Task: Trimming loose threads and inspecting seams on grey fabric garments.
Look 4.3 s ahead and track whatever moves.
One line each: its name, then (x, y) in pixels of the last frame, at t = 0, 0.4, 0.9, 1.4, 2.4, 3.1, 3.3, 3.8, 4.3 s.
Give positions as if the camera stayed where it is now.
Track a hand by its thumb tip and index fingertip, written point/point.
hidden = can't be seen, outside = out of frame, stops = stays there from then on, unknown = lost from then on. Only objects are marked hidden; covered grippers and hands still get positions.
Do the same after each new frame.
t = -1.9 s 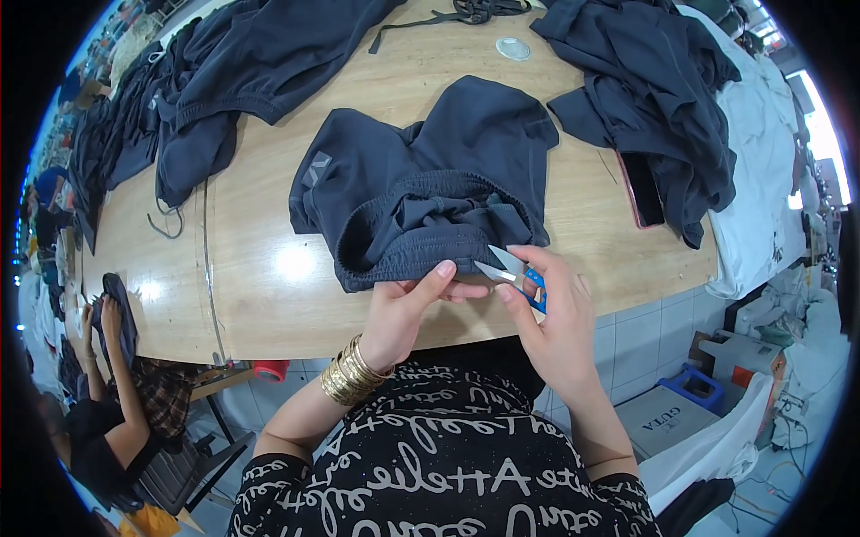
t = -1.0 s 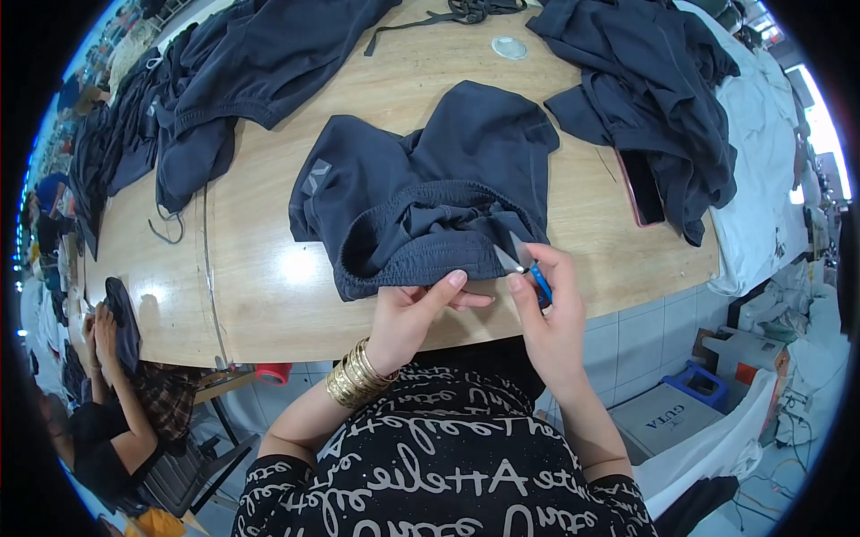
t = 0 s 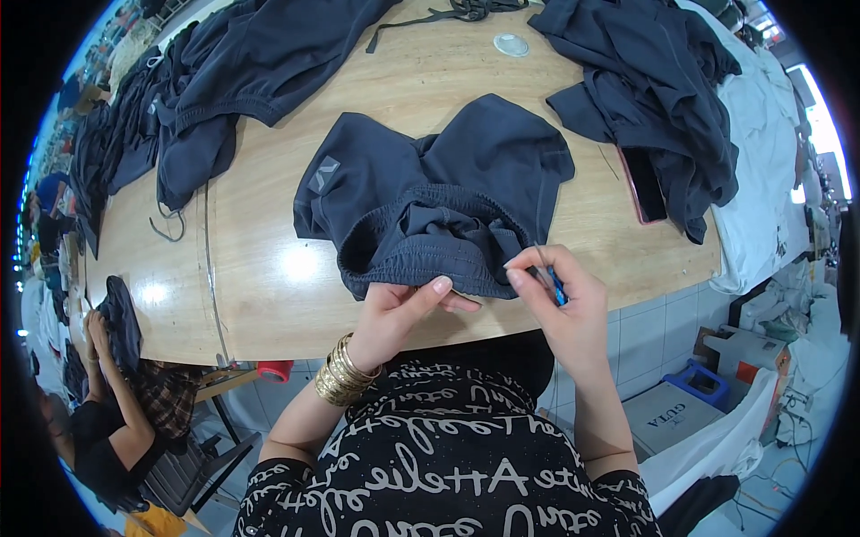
grey shorts: (433, 199) (431, 200) (430, 200) (430, 200) (430, 200) (430, 199) (440, 191) (464, 290) (472, 281)
blue-handled thread snips: (551, 279) (507, 292) (523, 284) (509, 288) (498, 285) (507, 295) (537, 271) (595, 226) (644, 216)
left hand: (443, 283)/(458, 266) (448, 292)/(465, 274) (446, 291)/(461, 287) (437, 294)/(449, 279) (427, 278)/(445, 271) (444, 282)/(457, 278) (458, 286)/(460, 258) (420, 255)/(427, 267) (386, 249)/(388, 261)
right hand: (516, 277)/(519, 268) (484, 299)/(492, 281) (493, 285)/(500, 271) (480, 292)/(488, 276) (481, 295)/(499, 279) (498, 296)/(500, 272) (514, 274)/(516, 255) (551, 241)/(554, 242) (599, 224)/(602, 223)

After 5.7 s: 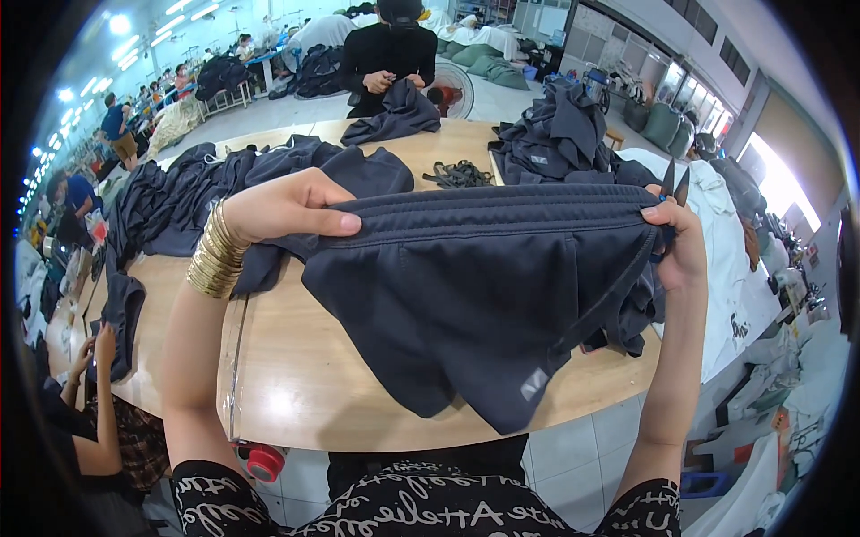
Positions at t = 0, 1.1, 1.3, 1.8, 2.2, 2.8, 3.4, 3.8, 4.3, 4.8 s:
grey shorts: (477, 295) (570, 247) stops
grey shorts: (352, 172) (352, 172) (352, 172) (301, 230) (378, 364) (393, 352) (400, 340) (397, 339) (396, 336) (388, 342)
blue-handled thread snips: (671, 199) hidden hidden hidden (536, 368) (484, 392) (494, 360) stops
left hand: (357, 225)/(362, 244) (305, 329)/(311, 323) (311, 279)/(316, 259) (370, 306)/(372, 298) (370, 377)/(368, 343) (411, 396)/(411, 389) (385, 380)/(393, 382) (382, 378)/(391, 380) (385, 376)/(390, 358) (396, 399)/(401, 448)
right hand: (647, 206)/(646, 191) (663, 284)/(663, 287) (608, 324)/(607, 332) (581, 337)/(581, 339) (521, 366)/(523, 367) (469, 391)/(473, 382) (477, 359)/(472, 369) (475, 358)/(470, 367) (470, 354)/(467, 367) (466, 356)/(463, 367)

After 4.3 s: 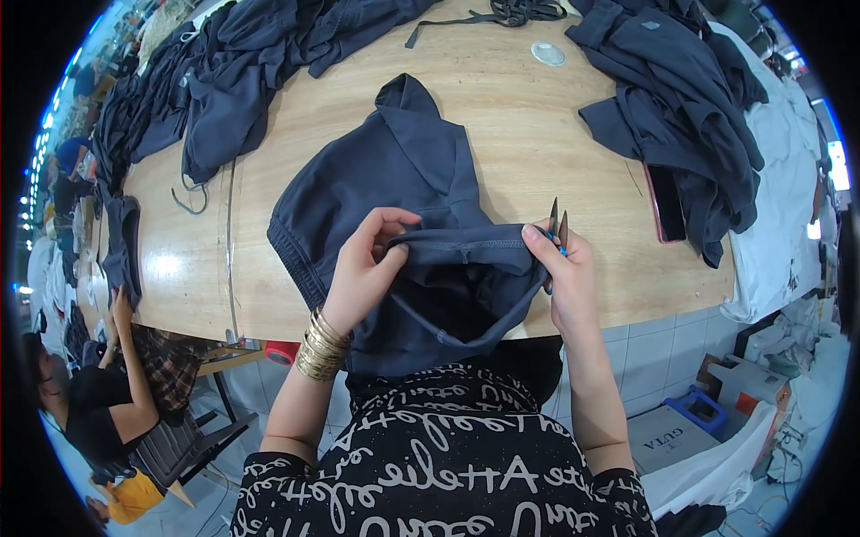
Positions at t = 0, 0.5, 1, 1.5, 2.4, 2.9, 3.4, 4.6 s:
blue-handled thread snips: (556, 235) (554, 240) (590, 260) (549, 298) (515, 306) (521, 304) (517, 329) (570, 258)
left hand: (404, 249)/(411, 223) (418, 283)/(422, 350) (447, 289)/(478, 294) (458, 291)/(475, 301) (469, 297)/(484, 301) (469, 296)/(485, 300) (478, 301)/(490, 308) (471, 241)/(484, 214)
right hand: (526, 228)/(519, 244) (521, 234)/(515, 249) (566, 242)/(558, 247) (519, 292)/(551, 255) (502, 306)/(521, 289) (503, 302)/(524, 292) (494, 307)/(500, 282) (549, 251)/(553, 257)

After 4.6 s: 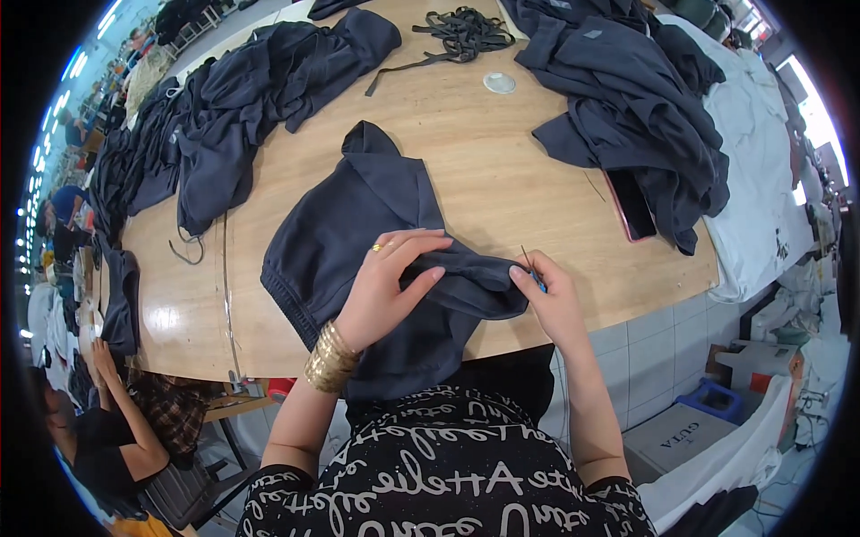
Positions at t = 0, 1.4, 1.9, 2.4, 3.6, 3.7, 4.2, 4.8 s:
blue-handled thread snips: (535, 274) (470, 295) (502, 261) (477, 279) (511, 285) (515, 282) (522, 297) (513, 286)
left hand: (436, 271)/(444, 245) (447, 270)/(439, 276) (321, 223)/(326, 228) (439, 282)/(438, 291) (456, 283)/(457, 285) (455, 282)/(459, 282) (447, 286)/(452, 282) (436, 270)/(434, 264)
right hand: (514, 270)/(519, 275) (445, 296)/(448, 271) (497, 257)/(490, 233) (453, 280)/(468, 271) (467, 286)/(474, 286) (477, 286)/(479, 283) (484, 291)/(486, 277) (473, 293)/(497, 276)

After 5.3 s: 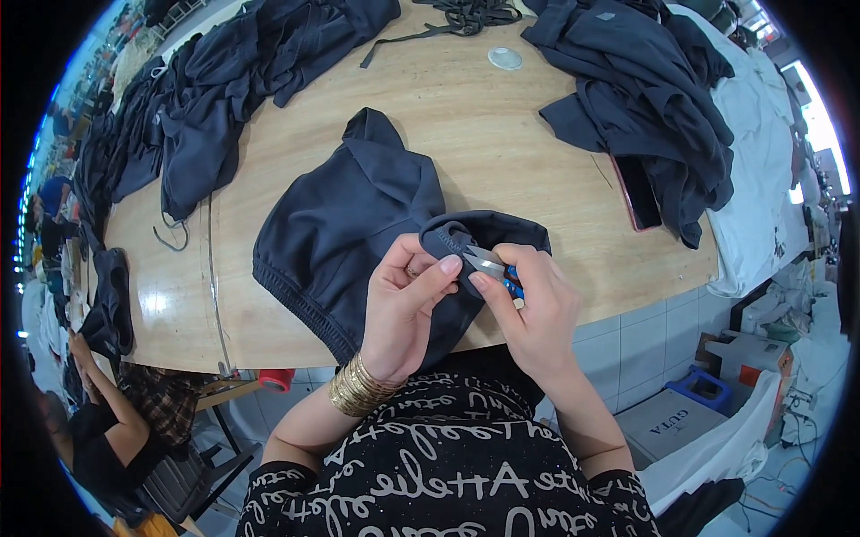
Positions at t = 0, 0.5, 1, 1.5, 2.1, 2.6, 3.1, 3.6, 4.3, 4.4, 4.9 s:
blue-handled thread snips: (497, 271) (496, 272) (497, 274) (505, 274) (508, 269) (533, 278) (517, 268) (511, 261) (517, 251) (515, 253) (522, 258)
right hand: (475, 276)/(498, 260) (474, 276)/(496, 262) (477, 272)/(497, 265) (483, 278)/(506, 260) (484, 272)/(506, 255) (494, 276)/(509, 252) (481, 269)/(485, 259) (478, 267)/(486, 263) (480, 262)/(486, 265) stops

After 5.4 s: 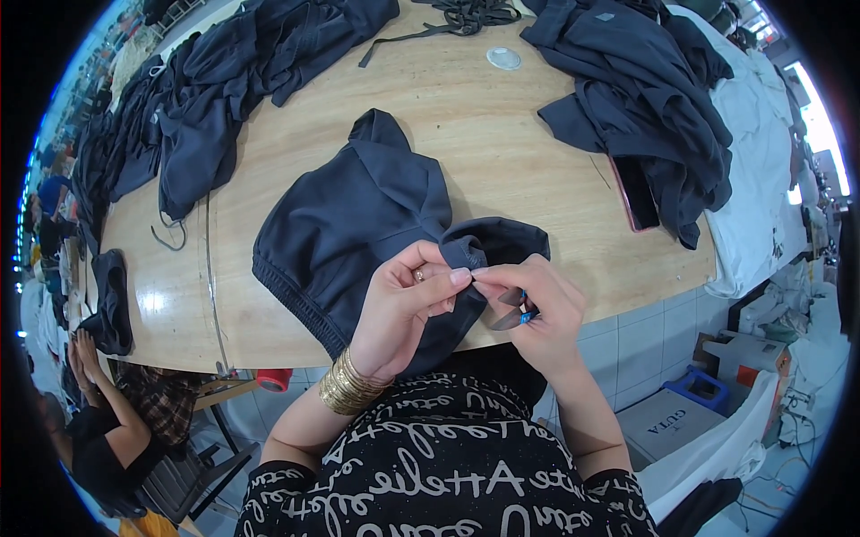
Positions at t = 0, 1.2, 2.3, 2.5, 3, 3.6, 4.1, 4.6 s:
blue-handled thread snips: (516, 313) (505, 280) (515, 280) (513, 278) (509, 276) (518, 272) (536, 277) (498, 303)
left hand: (462, 271)/(448, 271) (458, 271)/(446, 267) (451, 267)/(449, 264) (459, 268)/(453, 266) (458, 267)/(451, 268) (453, 265)/(447, 267) (412, 246)/(431, 238) (346, 223)/(367, 221)
right hand: (483, 287)/(488, 275) (490, 289)/(511, 261) (496, 281)/(516, 261) unknown

